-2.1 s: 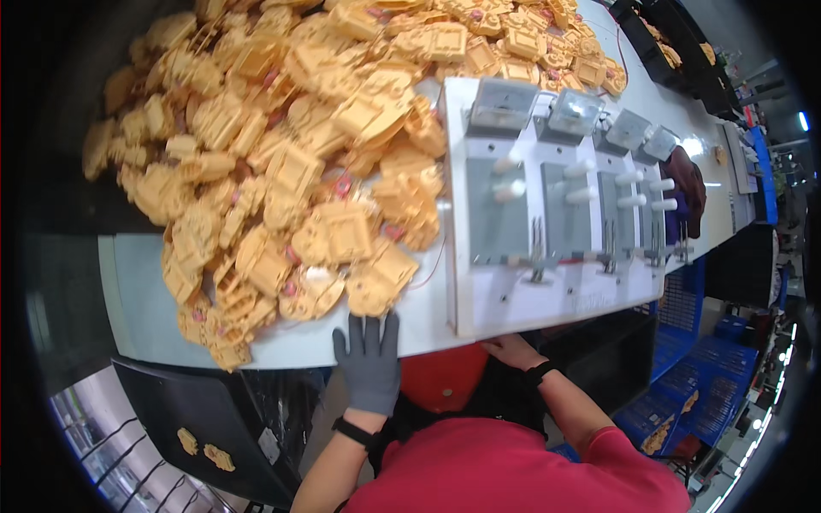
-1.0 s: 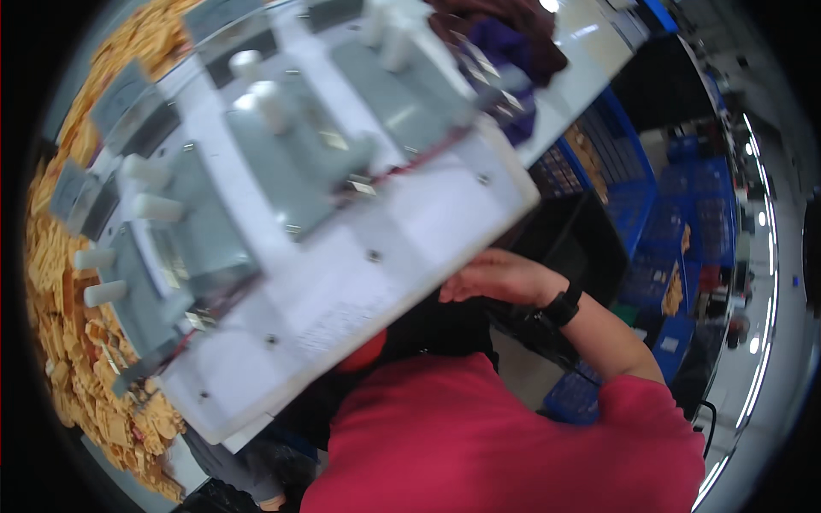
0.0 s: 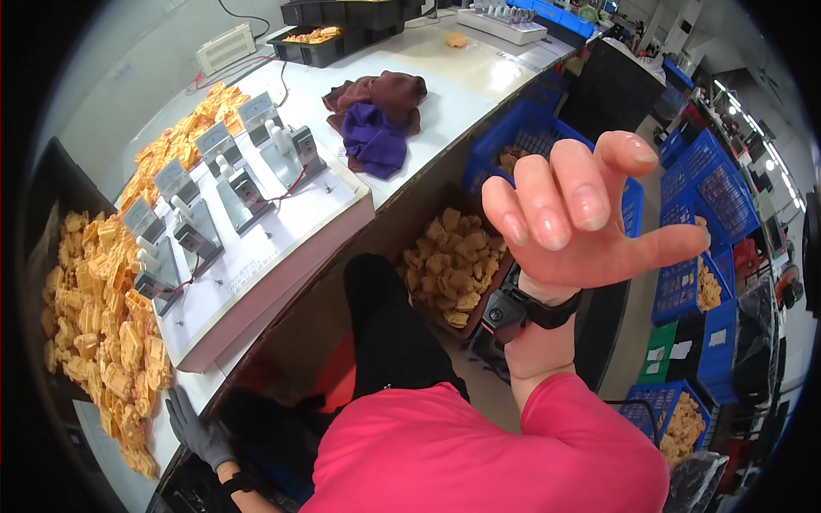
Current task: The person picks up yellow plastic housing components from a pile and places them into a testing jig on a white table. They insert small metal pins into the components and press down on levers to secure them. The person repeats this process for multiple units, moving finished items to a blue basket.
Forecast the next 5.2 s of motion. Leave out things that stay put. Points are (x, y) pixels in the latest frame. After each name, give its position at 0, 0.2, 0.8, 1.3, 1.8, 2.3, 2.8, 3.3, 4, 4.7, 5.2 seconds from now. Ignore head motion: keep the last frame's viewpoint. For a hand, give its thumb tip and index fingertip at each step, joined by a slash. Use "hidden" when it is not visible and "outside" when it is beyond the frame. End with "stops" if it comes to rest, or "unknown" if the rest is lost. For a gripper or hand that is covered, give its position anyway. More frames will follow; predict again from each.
left hand: (201, 419)/(174, 387) (200, 418)/(174, 385) (220, 416)/(183, 381) (209, 415)/(188, 397) (185, 395)/(183, 396) (188, 392)/(183, 385) (199, 356)/(179, 345) (189, 372)/(155, 361) (173, 363)/(171, 367) (156, 400)/(163, 365) (165, 388)/(170, 362)
right hand: (703, 257)/(661, 141) (712, 284)/(653, 150) (376, 226)/(358, 249) (270, 266)/(274, 267) (293, 235)/(309, 236) (354, 159)/(353, 170) (360, 152)/(358, 150) (357, 145)/(356, 130) (235, 255)/(239, 252) (229, 298)/(221, 298) (198, 321)/(189, 315)

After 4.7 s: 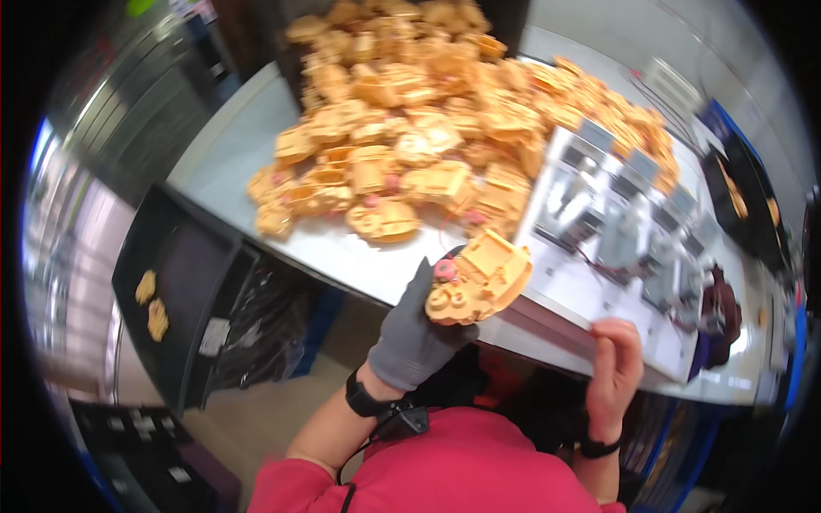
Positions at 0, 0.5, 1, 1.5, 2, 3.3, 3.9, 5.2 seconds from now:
yellow plastic gearbox housing: (480, 278) (487, 276) (472, 252) (477, 241) (477, 220) (605, 163) (587, 185) (587, 185)
left hand: (417, 258)/(466, 253) (438, 264)/(484, 270) (446, 264)/(466, 270) (447, 251)/(478, 251) (434, 211)/(478, 215) (609, 179)/(594, 137) (501, 241)/(513, 191) (470, 293)/(472, 258)
right hand: (597, 339)/(596, 332) (569, 316)/(573, 305) (591, 300)/(592, 292) (598, 296)/(600, 286) (579, 261)/(592, 234) (562, 281)/(573, 242) (563, 278)/(570, 266) (548, 280)/(557, 272)

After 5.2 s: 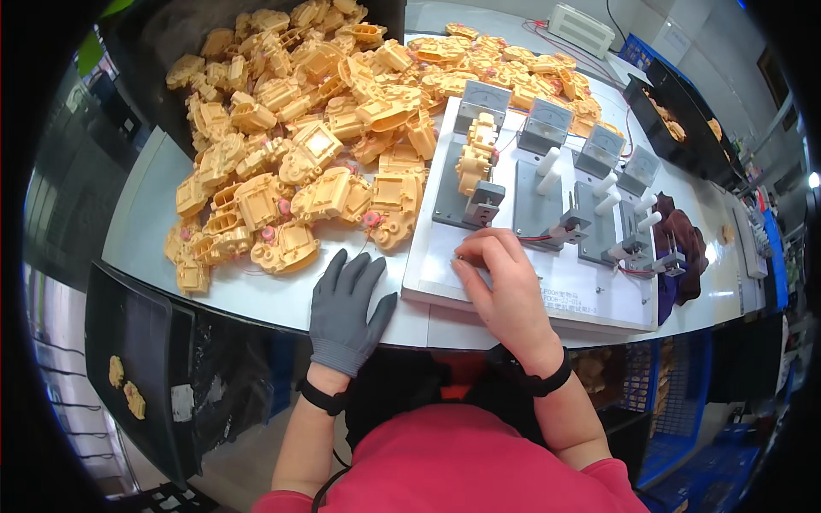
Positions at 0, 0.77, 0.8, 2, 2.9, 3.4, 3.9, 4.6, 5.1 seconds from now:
yellow plastic gearbox housing: (285, 249) (285, 249) (285, 249) (294, 246) (285, 256) (305, 288) (460, 341) (461, 285) (502, 218)
left hand: (389, 297)/(379, 262) (394, 296)/(383, 262) (394, 296)/(383, 262) (309, 276)/(285, 238) (273, 272)/(279, 237) (296, 303)/(293, 272) (445, 365)/(432, 287) (407, 290)/(449, 270) (431, 186)/(501, 206)
right hand: (460, 266)/(467, 256) (515, 216)/(514, 176) (512, 195)/(511, 156) (545, 342)/(541, 323) (511, 334)/(506, 318) (487, 352)/(483, 327) (480, 356)/(481, 319) (588, 278)/(604, 239) (566, 260)/(575, 226)

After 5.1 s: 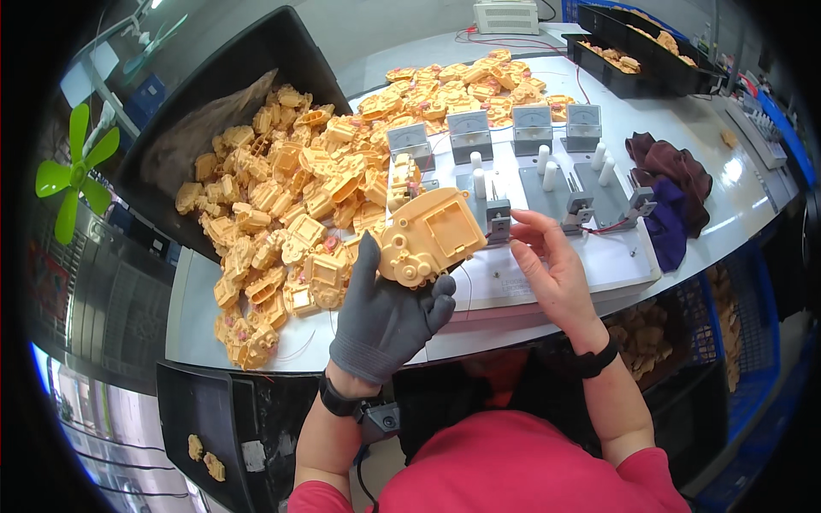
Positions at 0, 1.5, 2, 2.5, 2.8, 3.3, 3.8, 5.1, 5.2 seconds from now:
yellow plastic gearbox housing: (430, 237) (466, 154) (483, 145) (480, 178) stops
yellow plastic gearbox housing: (259, 345) (259, 345) (259, 345) (259, 345) (259, 345) (287, 362) (482, 345) (427, 253) (426, 255)
left hand: (358, 236)/(428, 228) (463, 186)/(473, 152) (494, 215)/(513, 157) (341, 250)/(328, 175) (274, 358)/(238, 334) (295, 371)/(275, 356) (484, 372)/(461, 307) (385, 250)/(439, 244) (397, 258)/(432, 252)
right hand: (515, 249)/(516, 214) (495, 247)/(493, 230) (513, 241)/(509, 223) (532, 238)/(543, 215) (525, 254)/(532, 238) (484, 298)/(484, 269) (506, 360)/(503, 327) (581, 219)/(584, 202) (580, 221)/(583, 203)

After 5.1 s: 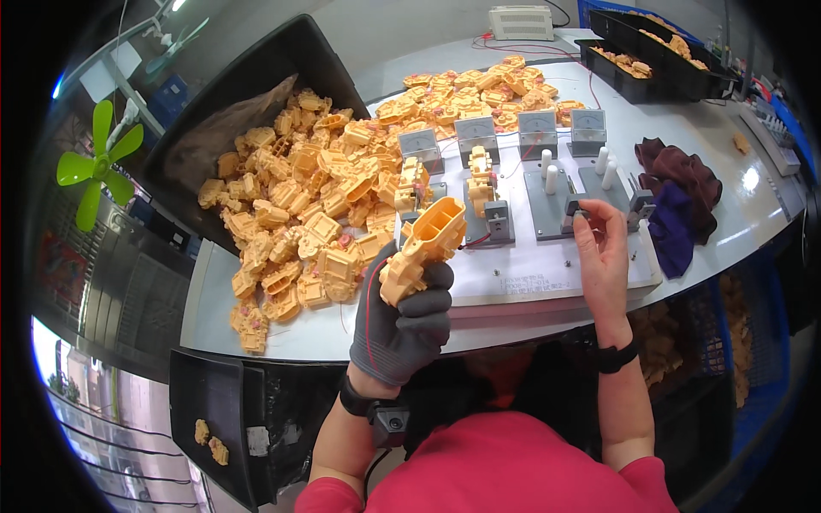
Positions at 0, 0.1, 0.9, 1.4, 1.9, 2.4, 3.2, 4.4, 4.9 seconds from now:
yellow plastic gearbox housing: (423, 249) (422, 250) (490, 199) (543, 152) (547, 179) (551, 175) (551, 175) (551, 175) (559, 176)
left hand: (387, 245)/(435, 241) (397, 253)/(428, 248) (462, 192)/(482, 203) (561, 157)/(527, 116) (578, 174)/(540, 147) (392, 279)/(382, 238) (390, 320)/(386, 298) (391, 320)/(387, 299) (397, 315)/(391, 296)
right hand: (579, 221)/(583, 204) (578, 223)/(582, 205) (562, 233)/(569, 226) (563, 237)/(573, 223) (561, 237)/(572, 220) (560, 247)/(568, 236) (578, 268)/(583, 263) (588, 273)/(586, 253) (558, 196)/(563, 176)

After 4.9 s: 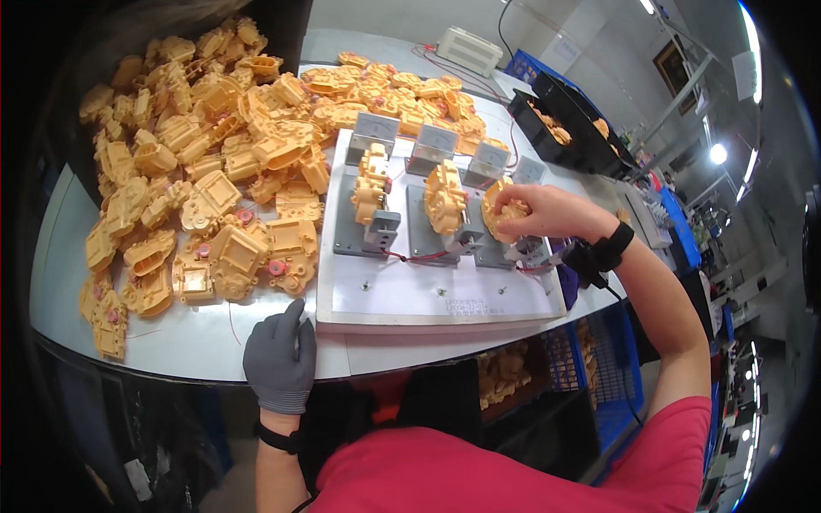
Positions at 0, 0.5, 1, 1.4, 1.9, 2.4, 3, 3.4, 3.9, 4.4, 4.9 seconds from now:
left hand: (300, 324)/(298, 301) (296, 331)/(294, 304) (289, 331)/(288, 303) (284, 333)/(283, 304) (285, 329)/(277, 306) (286, 327)/(275, 305) (275, 328)/(270, 306) (276, 330)/(272, 304) (270, 326)/(272, 311) (277, 329)/(274, 312) (281, 329)/(277, 312)
right hand: (501, 229)/(501, 210) (549, 287)/(546, 265) (515, 293)/(514, 284) (506, 291)/(509, 286) (505, 290)/(509, 287) (504, 291)/(507, 285) (639, 325)/(597, 273) (643, 321)/(603, 271) (520, 296)/(520, 286) (496, 295)/(500, 287) (495, 297)/(501, 291)

